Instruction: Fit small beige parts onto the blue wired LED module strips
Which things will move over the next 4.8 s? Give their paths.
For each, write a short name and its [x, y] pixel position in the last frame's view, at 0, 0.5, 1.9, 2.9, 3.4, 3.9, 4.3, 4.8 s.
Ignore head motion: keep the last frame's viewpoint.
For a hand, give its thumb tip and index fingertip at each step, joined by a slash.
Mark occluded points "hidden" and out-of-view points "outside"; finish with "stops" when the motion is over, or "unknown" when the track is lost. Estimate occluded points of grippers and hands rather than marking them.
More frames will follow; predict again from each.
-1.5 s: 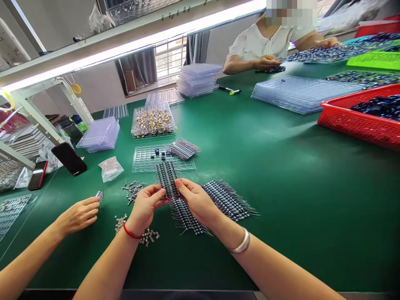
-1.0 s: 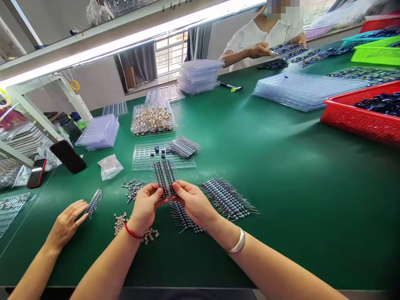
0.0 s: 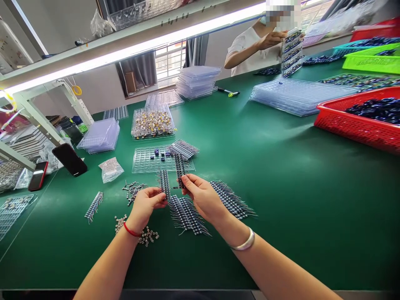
blue wired LED module strip: [180, 171] [173, 174] [170, 175] [168, 189] [170, 195] [168, 191] [170, 192] [165, 200]
left hand: [170, 194]/[165, 193] [168, 190]/[169, 192] [164, 189]/[165, 192] [166, 190]/[169, 190] [169, 196]/[171, 193] [167, 193]/[167, 195] [163, 189]/[169, 194] [142, 202]/[144, 207]
right hand: [181, 176]/[180, 184] [174, 180]/[177, 190] [170, 190]/[166, 191] [172, 193]/[172, 193] [170, 197]/[174, 196] [169, 195]/[169, 193] [172, 190]/[172, 192] [166, 200]/[170, 204]

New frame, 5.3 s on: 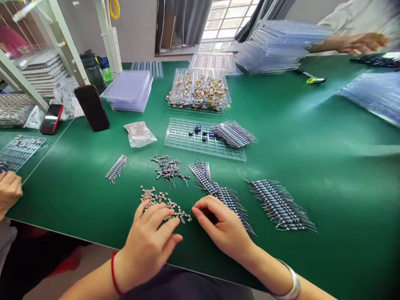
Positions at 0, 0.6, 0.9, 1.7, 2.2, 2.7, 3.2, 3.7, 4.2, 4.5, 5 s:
left hand: [177, 231]/[180, 221] [192, 246]/[191, 231] [192, 245]/[191, 230] [190, 243]/[191, 230] [190, 243]/[192, 231] [190, 242]/[192, 231] [190, 242]/[192, 231] stops
right hand: [194, 209]/[195, 216] [198, 212]/[194, 216] [200, 212]/[198, 219] [200, 214]/[200, 221] [199, 215]/[199, 221] [200, 214]/[200, 221] [199, 215]/[200, 221] [199, 217]/[200, 223] [199, 216]/[201, 224] [200, 219]/[199, 225] [199, 220]/[199, 229]

